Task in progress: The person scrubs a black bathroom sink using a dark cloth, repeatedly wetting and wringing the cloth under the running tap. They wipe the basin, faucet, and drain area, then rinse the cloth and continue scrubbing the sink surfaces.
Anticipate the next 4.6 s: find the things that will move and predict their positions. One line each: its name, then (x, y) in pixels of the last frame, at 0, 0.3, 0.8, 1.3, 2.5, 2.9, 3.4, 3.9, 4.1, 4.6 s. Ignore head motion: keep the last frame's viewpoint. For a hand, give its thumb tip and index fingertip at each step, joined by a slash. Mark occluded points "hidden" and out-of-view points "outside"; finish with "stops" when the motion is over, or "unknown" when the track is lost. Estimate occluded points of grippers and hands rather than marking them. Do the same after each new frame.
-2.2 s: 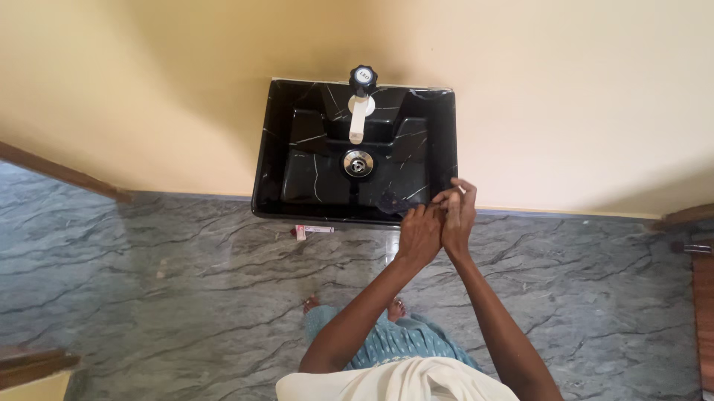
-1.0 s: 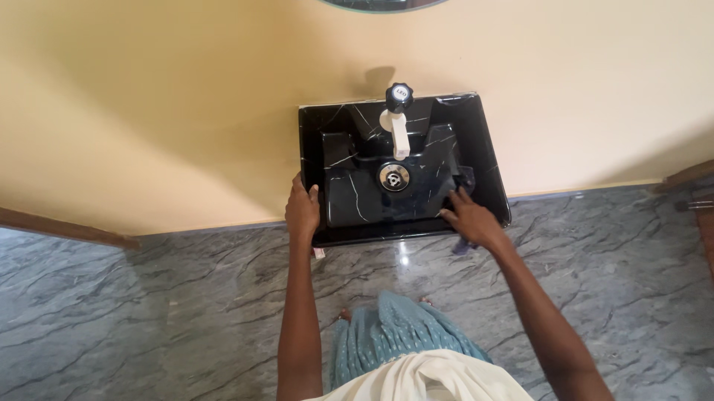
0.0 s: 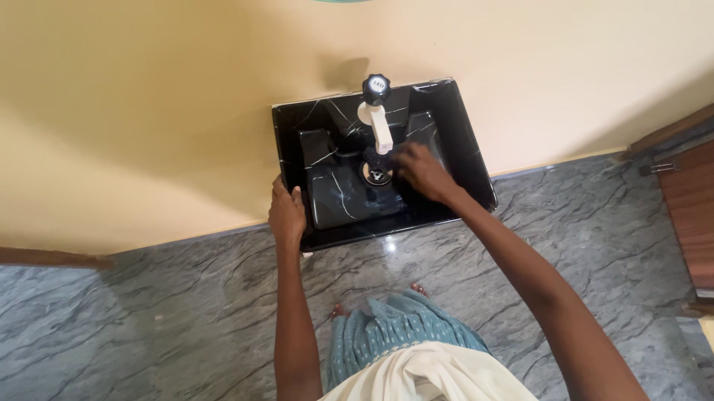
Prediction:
dark purple patterned cloth: (385, 162) (342, 214) (319, 152) (313, 131) (392, 153) (425, 154) (384, 182) (412, 178) (386, 188) (466, 177)
left hand: (296, 188)/(280, 176) (298, 185)/(281, 173) (298, 184)/(281, 172) (296, 183)/(280, 171) (284, 198)/(273, 186) (343, 375)/(345, 326) outside outside/(386, 399) (375, 375)/(411, 378) (336, 221)/(322, 206)
right hand: (405, 175)/(397, 159) (342, 221)/(330, 215) (313, 174)/(308, 157) (312, 152)/(306, 144) (402, 162)/(377, 155) (427, 171)/(420, 165) (374, 192)/(373, 187) (394, 186)/(404, 187) (377, 201)/(378, 187) (459, 195)/(457, 181)

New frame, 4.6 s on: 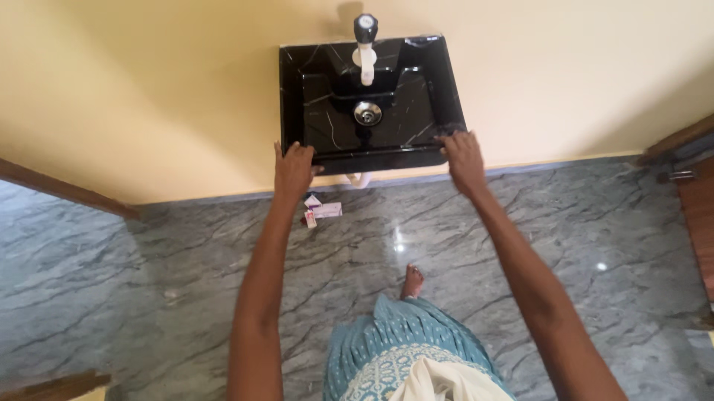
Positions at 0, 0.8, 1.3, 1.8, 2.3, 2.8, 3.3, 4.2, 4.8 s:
dark purple patterned cloth: (448, 134) (444, 150) (424, 125) (426, 99) (413, 151) (362, 166) (315, 102) (346, 48) (367, 27)
left hand: (322, 169)/(310, 152) (342, 169)/(317, 174) (343, 158)/(322, 161) (379, 173)/(350, 137) (383, 172)/(355, 137) (368, 118)/(353, 105) (311, 95)/(302, 83) (334, 19)/(337, 27) (337, 16)/outside
right hand: (441, 152)/(440, 138) (438, 172)/(435, 159) (432, 125)/(441, 121) (432, 112)/(434, 109) (429, 169)/(412, 154) (355, 173)/(352, 172) (308, 141)/(302, 124) (363, 25)/outside (409, 24)/outside

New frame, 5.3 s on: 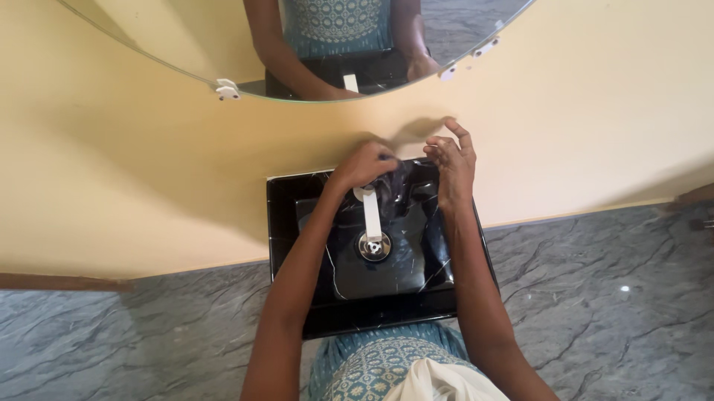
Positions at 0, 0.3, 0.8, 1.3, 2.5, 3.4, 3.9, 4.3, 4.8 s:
dark purple patterned cloth: (387, 178) (383, 164) (387, 178) (385, 163) (377, 160) (383, 173) (348, 156) (331, 188) (338, 190)
left hand: (395, 165)/(393, 161) (360, 174)/(364, 168) (400, 164)/(390, 164) (381, 187)/(396, 162) (363, 145)/(375, 148) (388, 189)/(376, 159) (332, 160)/(338, 158) (362, 225)/(351, 186) (382, 243)/(358, 193)
right hand: (439, 140)/(447, 121) (436, 140)/(439, 122) (435, 141)/(435, 125) (428, 142)/(426, 127) (367, 178)/(381, 154) (445, 139)/(407, 141) (456, 137)/(431, 135) (452, 138)/(428, 139) (444, 140)/(423, 141)

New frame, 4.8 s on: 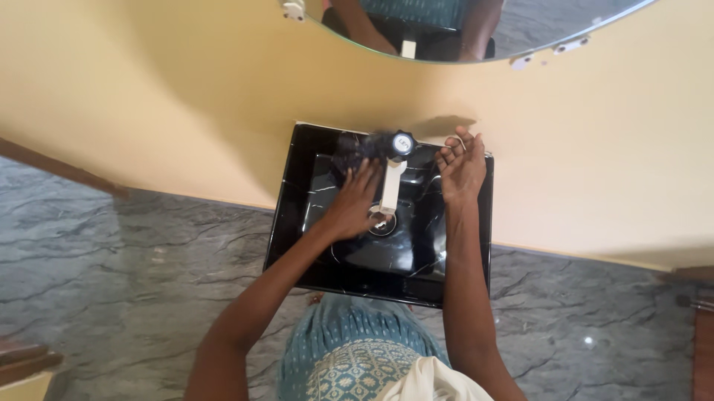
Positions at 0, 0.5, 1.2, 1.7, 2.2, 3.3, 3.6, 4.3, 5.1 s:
dark purple patterned cloth: (359, 155) (359, 146) (358, 156) (426, 151) (418, 172) (353, 149) (368, 146) (355, 147) (361, 149)
left hand: (387, 219)/(378, 164) (390, 192)/(374, 146) (391, 212)/(367, 163) (445, 202)/(436, 156) (404, 208)/(418, 179) (376, 146)/(384, 138) (400, 119)/(414, 131) (379, 169)/(372, 140) (366, 153)/(347, 142)
right hand: (480, 137)/(459, 131) (463, 137)/(450, 132) (469, 135)/(457, 130) (480, 136)/(468, 130) (487, 137)/(476, 131) (477, 135)/(466, 129) (477, 135)/(465, 129) (471, 135)/(460, 129) (466, 132)/(453, 127)

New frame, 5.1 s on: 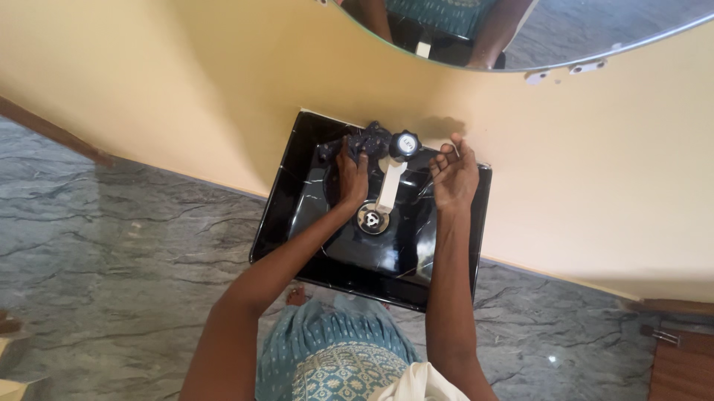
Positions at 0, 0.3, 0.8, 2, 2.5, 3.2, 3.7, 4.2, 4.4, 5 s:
dark purple patterned cloth: (359, 149) (355, 164) (409, 232) (424, 213) (313, 234) (368, 246) (360, 205) (450, 173) (421, 163) (471, 158)
left hand: (364, 155)/(346, 141) (360, 175)/(356, 170) (407, 254)/(403, 243) (362, 183)/(349, 133) stops
right hand: (466, 145)/(454, 139) (458, 146)/(447, 141) (417, 210)/(415, 208) (386, 225)/(416, 204) (317, 255)/(313, 230) (366, 268)/(370, 252) (353, 205)/(355, 203) (451, 175)/(457, 163) (405, 177)/(409, 165) (457, 177)/(455, 162)

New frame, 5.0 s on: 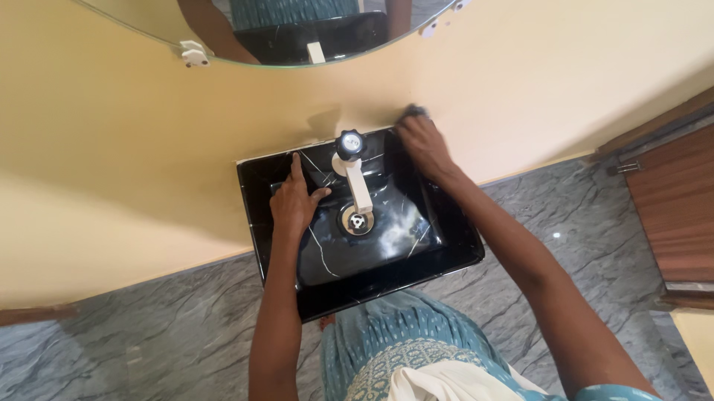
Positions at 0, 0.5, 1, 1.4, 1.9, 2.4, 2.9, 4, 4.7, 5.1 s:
dark purple patterned cloth: (413, 116) (391, 125) (398, 124) (386, 124) (457, 183) (432, 138) (403, 151) (403, 179) (355, 161) (364, 187)
left hand: (330, 192)/(291, 154) (328, 193)/(289, 154) (329, 193)/(289, 155) (330, 193)/(291, 155) (331, 192)/(292, 155) (331, 191)/(292, 154) (329, 194)/(290, 155) (333, 162)/(320, 146) (333, 139)/(309, 122) (371, 133)/(357, 140)
right hand: (411, 139)/(402, 127) (390, 146)/(381, 133) (389, 148)/(379, 134) (390, 148)/(377, 140) (461, 202)/(448, 193) (436, 137)/(430, 136) (411, 157)/(408, 140) (396, 163)/(393, 160) (387, 138)/(380, 122) (403, 127)/(394, 124)

